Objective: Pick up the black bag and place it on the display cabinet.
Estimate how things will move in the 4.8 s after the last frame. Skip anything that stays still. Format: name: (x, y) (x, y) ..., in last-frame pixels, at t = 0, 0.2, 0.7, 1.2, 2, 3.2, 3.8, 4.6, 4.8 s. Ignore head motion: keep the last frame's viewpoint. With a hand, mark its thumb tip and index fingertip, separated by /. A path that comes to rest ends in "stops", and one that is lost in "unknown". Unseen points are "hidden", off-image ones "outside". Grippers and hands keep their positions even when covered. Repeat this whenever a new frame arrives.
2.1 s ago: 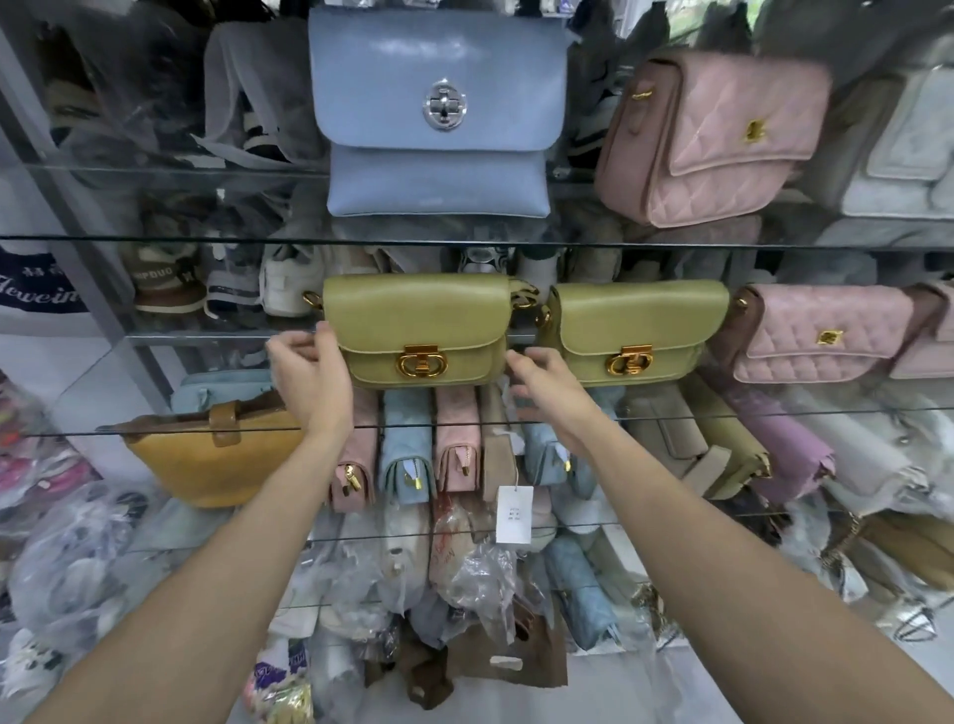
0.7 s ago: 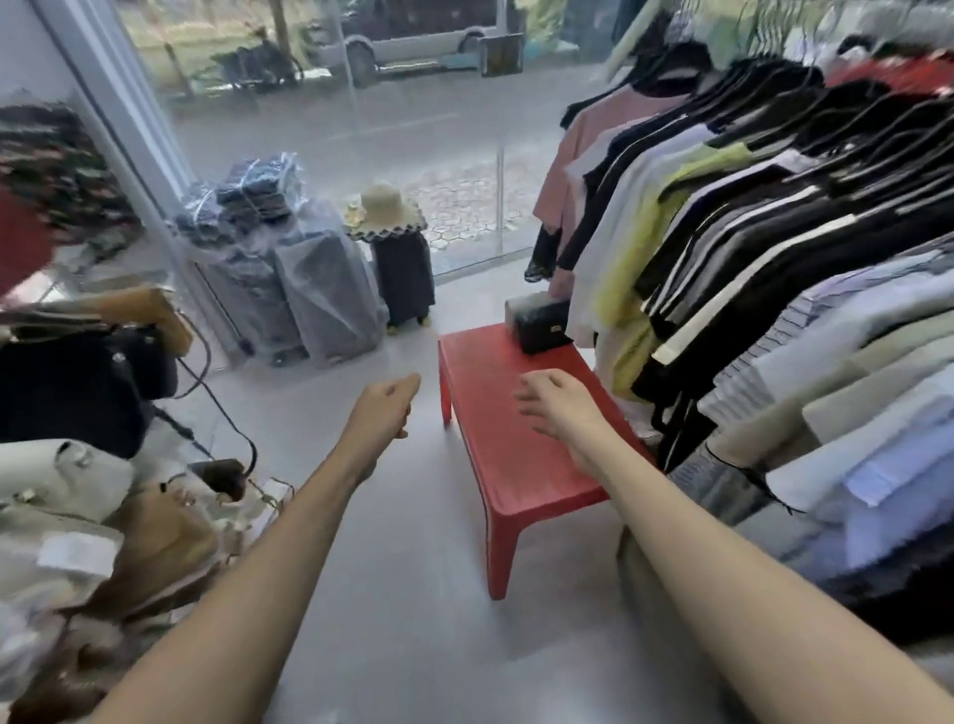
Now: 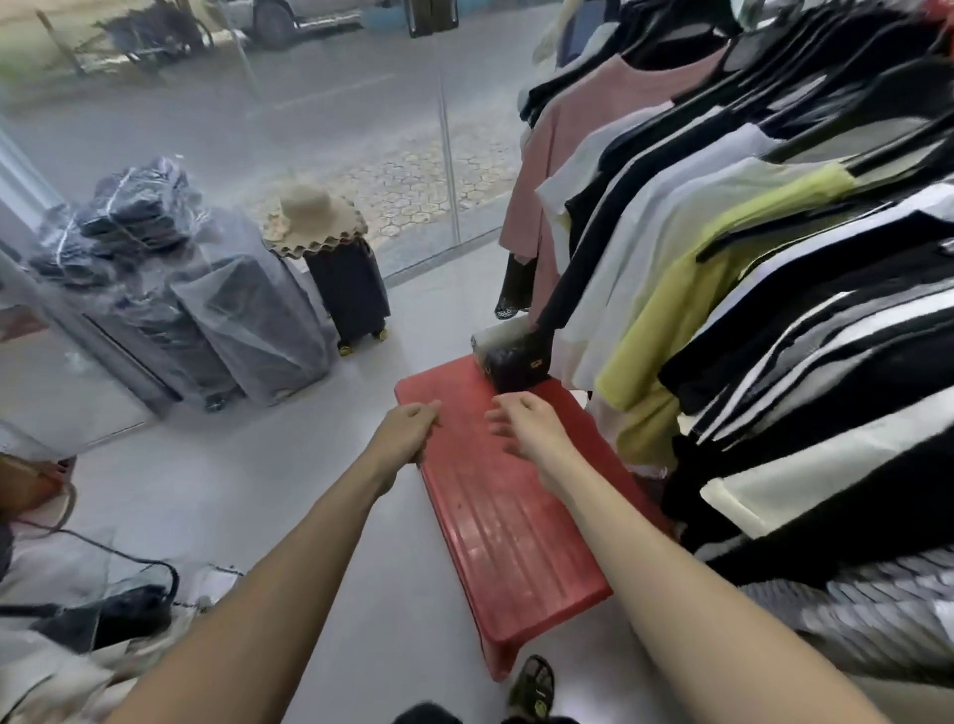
black quilted bag: (517, 363) (517, 363) (517, 363) (527, 347) (524, 352) (458, 374) (434, 338) (315, 276) (233, 253)
left hand: (437, 402)/(440, 425) (441, 397)/(446, 415) (459, 364)/(461, 373) (484, 363)/(489, 358) (482, 373)/(480, 371) (421, 343)/(414, 358) (383, 309)/(383, 321) (204, 267)/(206, 276) (73, 250)/(81, 264)
right hand: (503, 398)/(493, 404) (500, 390)/(490, 394) (487, 361)/(482, 364) (489, 349)/(501, 349) (482, 358)/(492, 352) (474, 355)/(494, 374) (464, 314)/(472, 337) (384, 238)/(384, 256) (321, 205)/(323, 224)

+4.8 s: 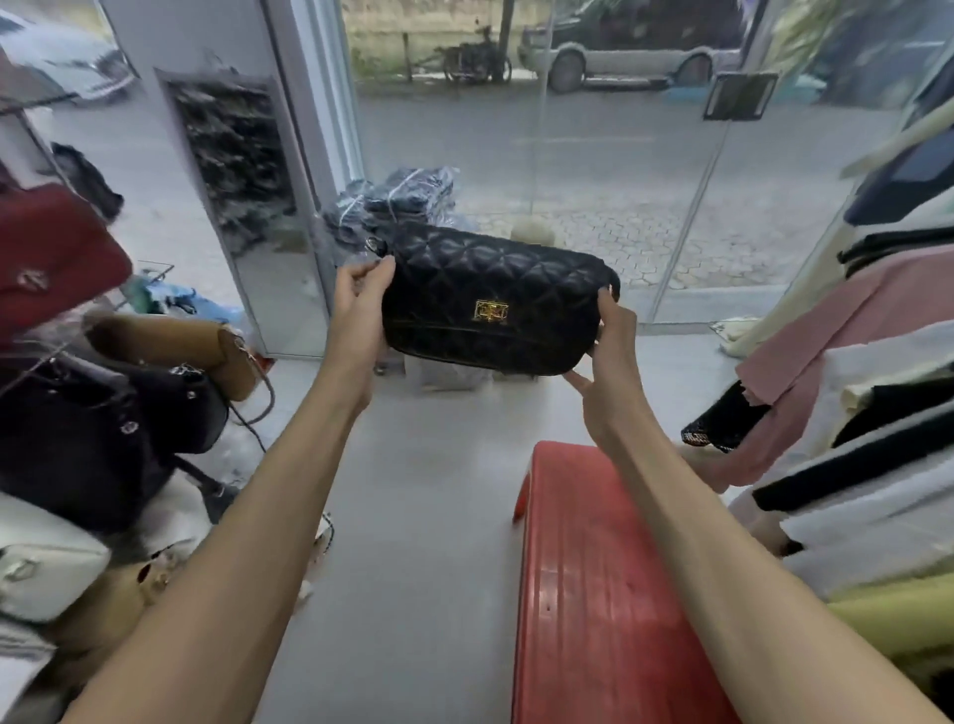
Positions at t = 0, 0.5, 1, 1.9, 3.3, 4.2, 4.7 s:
black quilted bag: (495, 300) (201, 319) outside hidden hidden hidden hidden
left hand: (389, 259)/(387, 269) outside unknown
right hand: (597, 290)/(582, 301) (320, 263)/(340, 267) outside unknown

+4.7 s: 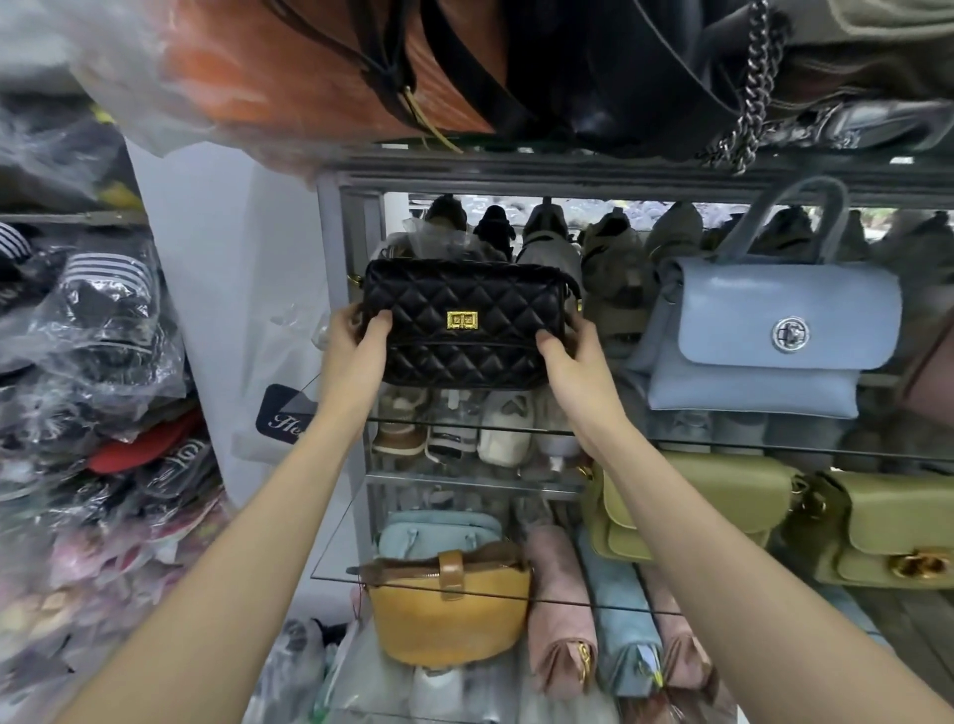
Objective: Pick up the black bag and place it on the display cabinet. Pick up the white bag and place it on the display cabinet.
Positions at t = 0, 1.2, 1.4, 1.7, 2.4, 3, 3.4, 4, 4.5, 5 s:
left hand: (384, 311)/(371, 304) outside unknown

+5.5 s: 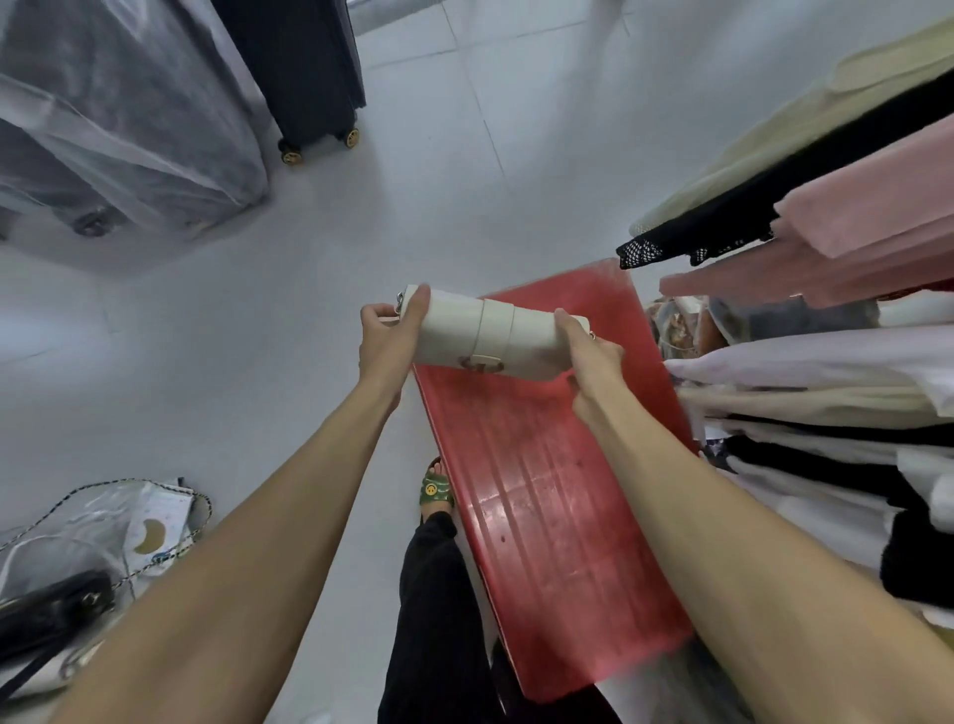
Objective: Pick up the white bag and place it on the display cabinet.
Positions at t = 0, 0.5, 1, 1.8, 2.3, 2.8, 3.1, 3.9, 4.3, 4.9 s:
white flap bag with metal buckle: (492, 337) (428, 432) hidden hidden hidden hidden hidden hidden hidden hidden
left hand: (424, 290)/(402, 311) (131, 457)/(196, 457) unknown
right hand: (557, 315)/(584, 338) (628, 376)/(586, 383) unknown

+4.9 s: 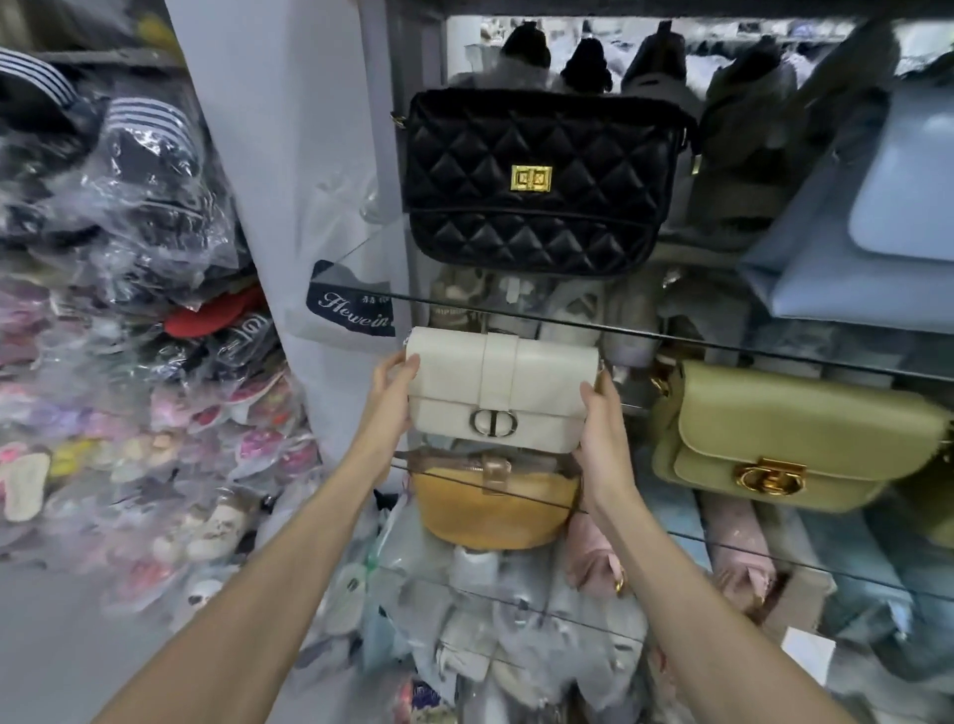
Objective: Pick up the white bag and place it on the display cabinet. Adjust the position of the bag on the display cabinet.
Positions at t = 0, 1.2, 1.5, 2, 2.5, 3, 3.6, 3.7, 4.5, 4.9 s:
black quilted bag: (540, 182) (540, 182) (540, 182) (540, 182) (540, 182) (540, 182) (531, 179) (534, 181) (500, 189) (495, 190)
white flap bag with metal buckle: (498, 390) (490, 400) (486, 401) stops
left hand: (412, 358)/(408, 357) (379, 372)/(411, 378) (378, 368)/(413, 381) (376, 374)/(411, 382) (372, 372)/(408, 379) (243, 230)/(259, 243) (365, 97)/(403, 139) (371, 108)/(405, 147) (320, 123)/(382, 150) (302, 93)/(370, 143)
right hand: (581, 382)/(594, 362) (534, 426)/(583, 408) (530, 431)/(580, 407) (542, 426)/(575, 410) (537, 430)/(574, 414) (515, 324)/(505, 346) (608, 185)/(671, 170) (623, 176)/(692, 174) (564, 163)/(629, 154) (564, 178)/(626, 163)

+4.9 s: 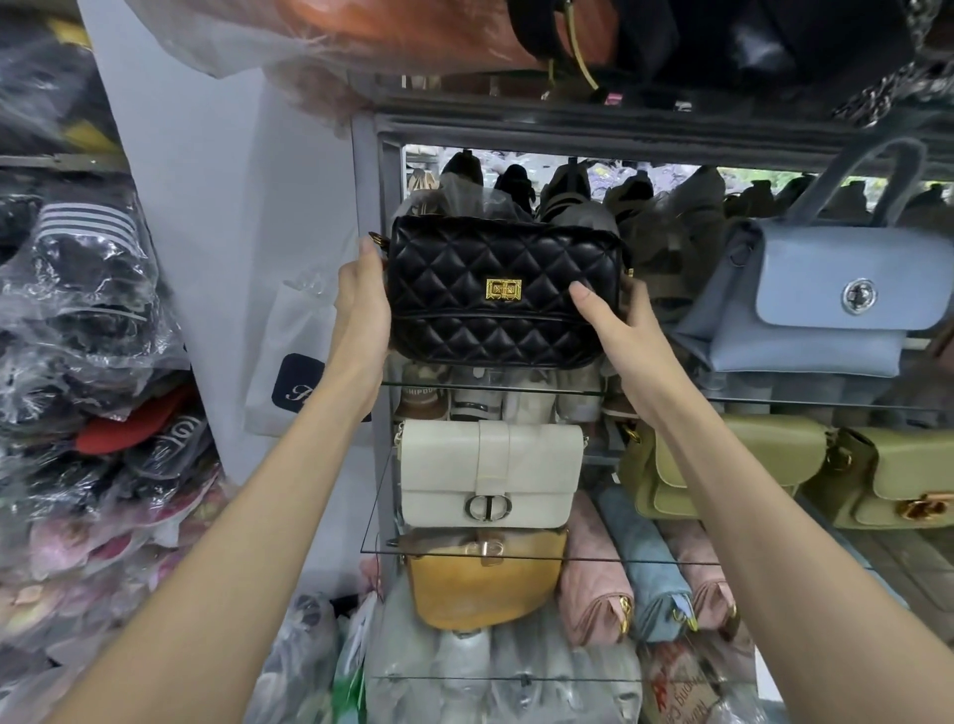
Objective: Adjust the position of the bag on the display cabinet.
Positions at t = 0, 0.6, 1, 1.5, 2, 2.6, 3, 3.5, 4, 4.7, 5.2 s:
light blue top-handle bag: (832, 300) (832, 300) (832, 300) (832, 300) (814, 298) (752, 295) (738, 297) (738, 295) (728, 295) (716, 290) (716, 290)
olive green bag with gold clasp: (733, 467) (733, 467) (733, 467) (733, 467) (733, 467) (733, 467) (733, 467) (733, 467) (733, 467) (731, 466) (707, 461)
left hand: (363, 225)/(387, 256) (357, 225)/(379, 249) (327, 260)/(355, 281) (653, 270)/(679, 291) (812, 251)/(744, 269) (684, 260)/(696, 269) (685, 258)/(678, 262) (741, 242)/(667, 254) (755, 245)/(644, 263) (654, 448)/(648, 457) (646, 437)/(600, 444)
right hand: (569, 284)/(599, 269) (571, 291)/(597, 273) (604, 266)/(600, 283) (833, 277)/(801, 283) (931, 281)/(909, 295) (902, 275)/(852, 289) (900, 285)/(847, 295) (898, 290)/(852, 291) (883, 301)/(844, 300) (832, 452)/(820, 453) (811, 439)/(781, 453)

